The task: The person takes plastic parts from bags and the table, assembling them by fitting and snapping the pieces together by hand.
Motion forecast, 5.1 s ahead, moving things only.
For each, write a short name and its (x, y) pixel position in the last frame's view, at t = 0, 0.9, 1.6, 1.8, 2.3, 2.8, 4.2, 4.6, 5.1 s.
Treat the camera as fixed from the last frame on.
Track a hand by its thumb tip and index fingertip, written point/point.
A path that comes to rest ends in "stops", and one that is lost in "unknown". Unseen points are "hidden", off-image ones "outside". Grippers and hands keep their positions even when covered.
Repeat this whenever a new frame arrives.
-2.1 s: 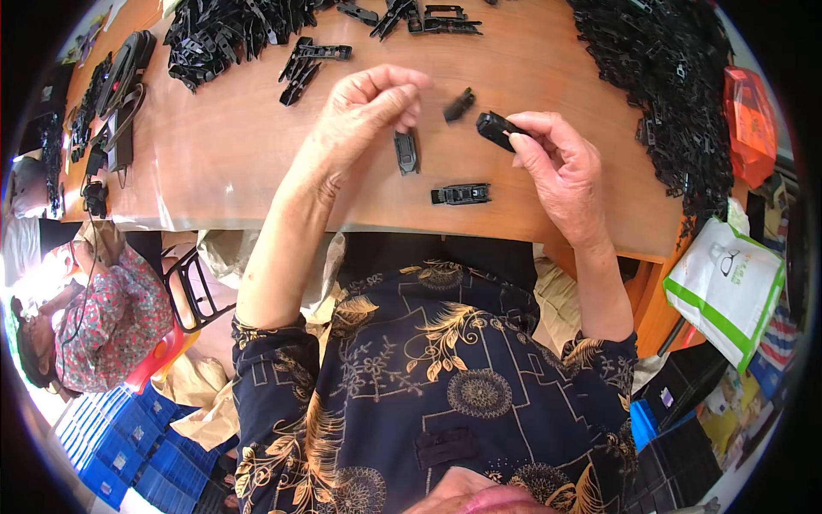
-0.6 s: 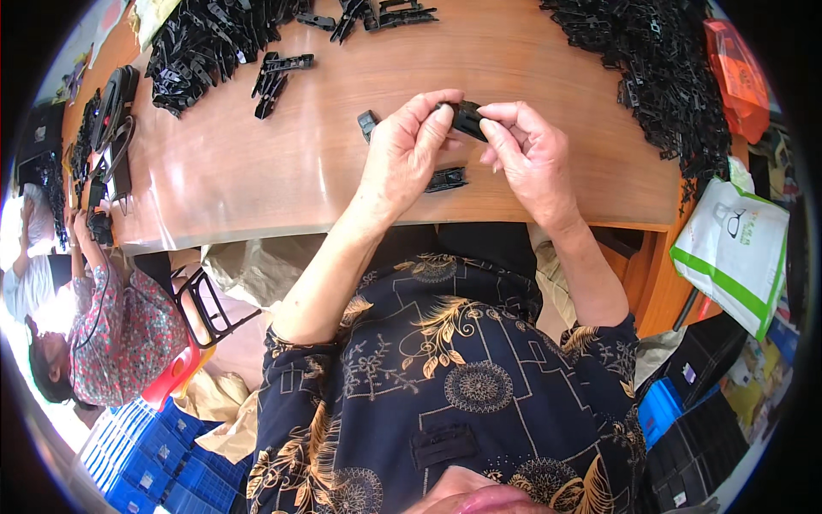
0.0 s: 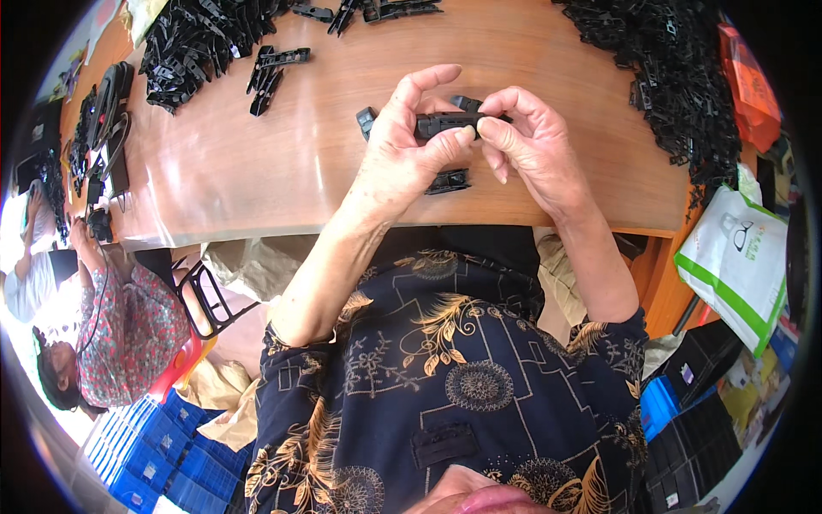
assembled black plastic clip: (366, 123) (272, 244) hidden hidden hidden hidden hidden hidden hidden
assembled black plastic clip: (447, 181) (296, 233) hidden hidden hidden hidden hidden hidden hidden
black plastic clip body: (450, 125) (282, 238) hidden hidden hidden hidden hidden hidden hidden
black plastic clip frame: hidden hidden hidden hidden hidden (415, 132) (437, 153) stops
small black plastic insert: hidden hidden hidden hidden hidden (504, 112) (437, 153) (434, 148) hidden
black plastic clip lever: (410, 9) (410, 9) (410, 9) (410, 9) (410, 9) (410, 9) (410, 9) (410, 9) (411, 33)
left hand: (471, 134)/(449, 75) (282, 248)/(272, 229) (306, 65)/(294, 34) outside (424, 6)/outside (417, 145)/(405, 120) (419, 192)/(400, 142) (415, 162)/(421, 128) (393, 39)/(395, 23)
right hand: (480, 125)/(477, 114) (326, 221)/(301, 213) (498, 82)/(495, 48) (596, 72)/(601, 42) (570, 38)/(566, 28) (512, 111)/(505, 102) (451, 168)/(449, 161) (454, 167)/(449, 153) (463, 165)/(447, 143)

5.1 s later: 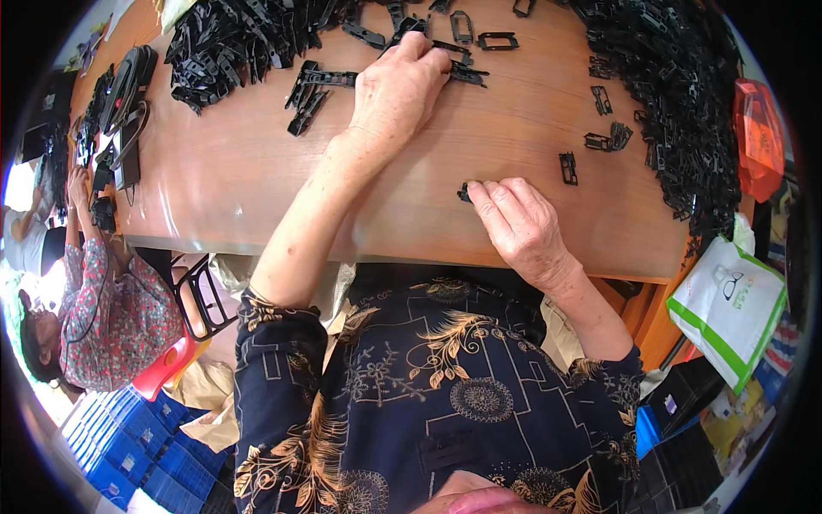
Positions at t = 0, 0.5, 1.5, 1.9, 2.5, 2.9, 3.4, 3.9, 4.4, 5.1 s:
black plastic clip frame: (466, 193) (490, 170) (478, 204) (486, 205) hidden hidden hidden hidden hidden (446, 194)
black plastic clip lever: (462, 75) (460, 159) (475, 216) (487, 209) hidden hidden hidden hidden hidden hidden
black plastic clip frame: (497, 41) (497, 41) (497, 41) (497, 41) (465, 82) (526, 171) (527, 169) (528, 171) (517, 156) (511, 192)
small black plastic insert: (568, 168) (568, 168) (568, 168) (568, 168) (570, 165) (552, 173) (529, 168) (528, 171) hidden hidden
black plastic clip lever: hidden hidden hidden (407, 40) (407, 40) (407, 40) (407, 40) (407, 40) (438, 91) (486, 189)
left hand: (441, 74)/(446, 59) (447, 144)/(460, 148) (497, 234)/(488, 169) (515, 209)/(508, 185) (453, 87)/(441, 68) (516, 207)/(504, 186) (511, 206)/(513, 185) (509, 175)/(511, 153) (441, 73)/(437, 61) (476, 163)/(493, 169)
right hand: (491, 207)/(481, 186) (497, 191)/(501, 177) (508, 230)/(503, 216) (518, 220)/(523, 208) (573, 167)/(582, 163) (557, 173)/(565, 176) (538, 165)/(547, 170) (537, 183)/(541, 165) (529, 172)/(527, 150) (525, 195)/(521, 180)

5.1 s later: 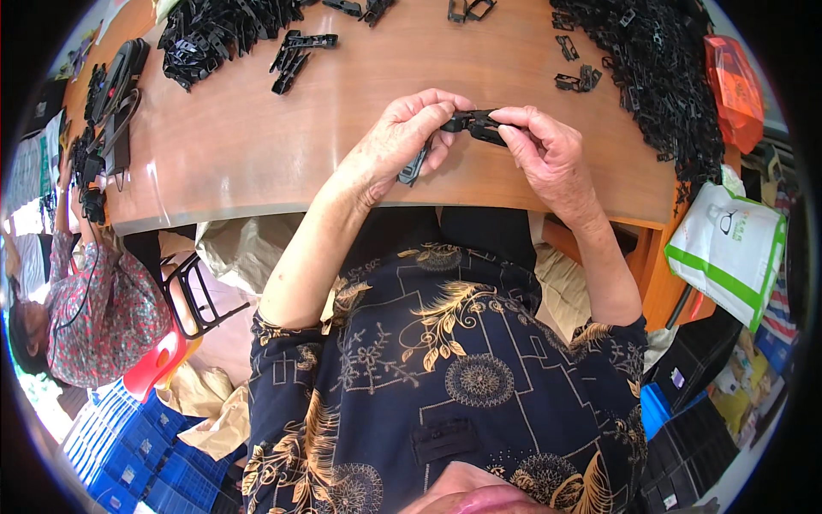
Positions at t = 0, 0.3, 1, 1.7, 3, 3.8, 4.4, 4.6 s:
black plastic clip frame: (488, 128) (485, 126) (474, 133) (383, 91) stops
black plastic clip frame: (457, 9) (457, 9) (457, 9) (452, 17) (510, 98) (492, 111) (502, 148) (502, 144)
small black plastic insert: (568, 82) (568, 82) (568, 82) (564, 83) (507, 102) hidden hidden hidden
black plastic clip lever: hidden hidden (389, 0) hidden outside (480, 80) (497, 143) (498, 137)
left hand: (451, 102)/(470, 112) (473, 108)/(484, 117) (484, 141)/(476, 142) (424, 21)/(444, 7) (385, 20)/(370, 4) (469, 113)/(475, 49) (510, 161)/(503, 114) (521, 150)/(502, 99)
right hand: (504, 132)/(497, 118) (503, 131)/(498, 119) (493, 143)/(497, 138) (575, 98)/(571, 88) (516, 119)/(515, 92) (510, 110)/(490, 99) (519, 162)/(515, 147) (523, 152)/(523, 133)

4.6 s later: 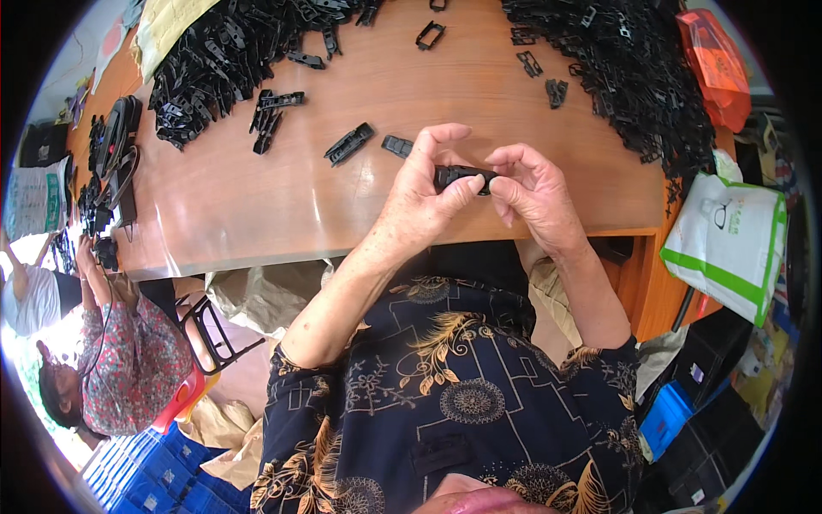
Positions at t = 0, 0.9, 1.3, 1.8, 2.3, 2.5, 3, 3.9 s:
black plastic clip frame: (464, 180) (406, 151) stops
black plastic clip frame: (430, 35) (443, 41) (464, 94) (461, 132) (429, 123) (408, 112) (433, 141) (463, 170)
small black plastic insert: (529, 63) (528, 61) (470, 94) (466, 132) hidden hidden hidden hidden
black plastic clip lever: (283, 100) (283, 100) (283, 100) (283, 100) (308, 76) (374, 99) (418, 132) (454, 170)
left hand: (483, 183)/(462, 133) (435, 56)/(427, 36) (458, 114)/(464, 84) (467, 136)/(457, 112) (311, 93)/(313, 68) (371, 108)/(375, 68) (410, 145)/(420, 96) (477, 186)/(476, 138)
right hand: (488, 183)/(487, 163) (544, 64)/(539, 57) (493, 102)/(487, 91) (489, 143)/(471, 123) (445, 123)/(434, 111) (426, 108)/(413, 103) (452, 140)/(443, 132) (490, 177)/(489, 161)

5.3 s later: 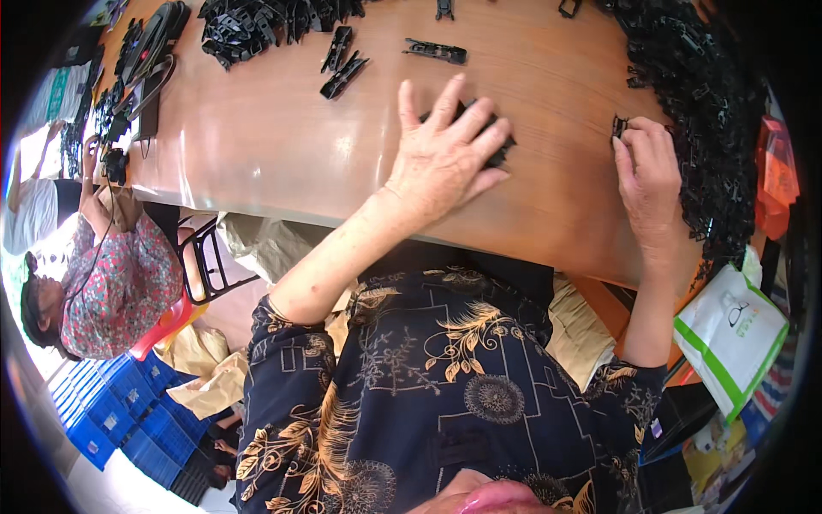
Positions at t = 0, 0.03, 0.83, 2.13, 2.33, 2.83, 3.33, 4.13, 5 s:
small black plastic insert: (620, 127) (618, 125) (582, 123) (634, 137) (636, 136) (605, 169) (609, 183) (524, 191) (477, 227)
black plastic clip frame: hidden hidden hidden hidden hidden hidden (470, 133) (482, 185) (474, 227)
left hand: (501, 180)/(508, 128) (494, 177)/(500, 128) (306, 251)/(290, 239) (629, 12)/outside (614, 47)/(611, 28) (521, 137)/(546, 113) (447, 143)/(464, 121) (460, 168)/(482, 151) (467, 194)/(494, 215)
right hand: (627, 140)/(632, 138) (622, 140)/(627, 138) (587, 135)/(585, 120) (629, 152)/(638, 133) (632, 149)/(643, 130) (602, 179)/(611, 174) (614, 197)/(620, 195) (538, 203)/(537, 198) (508, 241)/(490, 222)

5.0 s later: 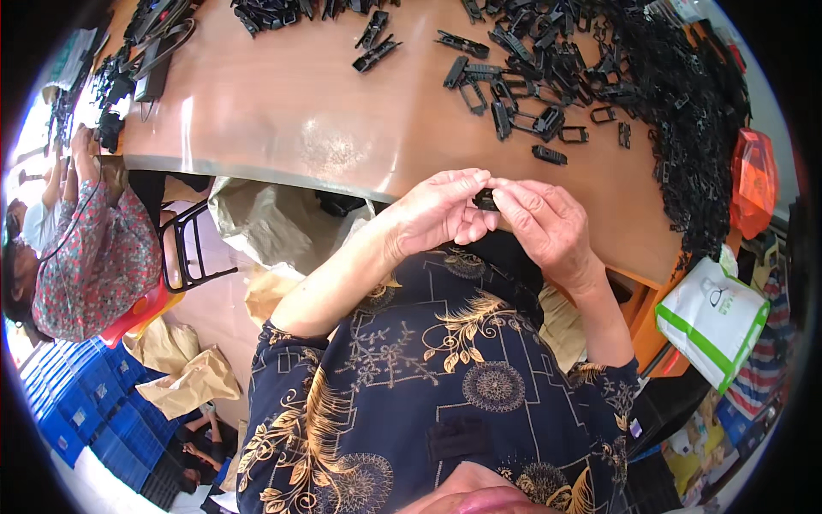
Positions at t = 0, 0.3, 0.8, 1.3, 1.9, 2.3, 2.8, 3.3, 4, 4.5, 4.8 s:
black plastic clip frame: (485, 199) (497, 196) (464, 156) (472, 183) (509, 207) (498, 179) hidden hidden hidden hidden hidden
black plastic clip lever: (375, 54) (382, 53) (431, 136) (463, 180) (503, 205) (498, 175) hidden hidden hidden hidden hidden
small black plastic insert: (624, 135) (624, 135) (624, 135) (624, 135) (624, 135) (624, 135) (603, 146) (550, 184) (521, 188) hidden hidden
black plastic clip frame: (550, 154) (550, 154) (550, 154) (550, 154) (550, 154) (550, 154) (542, 158) (525, 181) (515, 187) (522, 175) (520, 169)
left hand: (481, 168)/(503, 190) (383, 77)/(371, 61) (405, 117)/(426, 121) (460, 167)/(472, 170) (527, 218)/(517, 212) (521, 166)/(516, 163) (528, 165)/(532, 149) (531, 179)/(539, 166) (524, 209)/(524, 178) (504, 155)/(504, 132) (442, 47)/(456, 37)
right hand: (515, 215)/(502, 193) (515, 205)/(508, 186) (483, 161)/(474, 146) (493, 187)/(486, 174) (532, 214)/(533, 195) (607, 158)/(616, 154) (600, 152)/(608, 151) (552, 200)/(551, 190) (536, 203)/(532, 190) (531, 186)/(536, 166) (526, 181)/(525, 164)

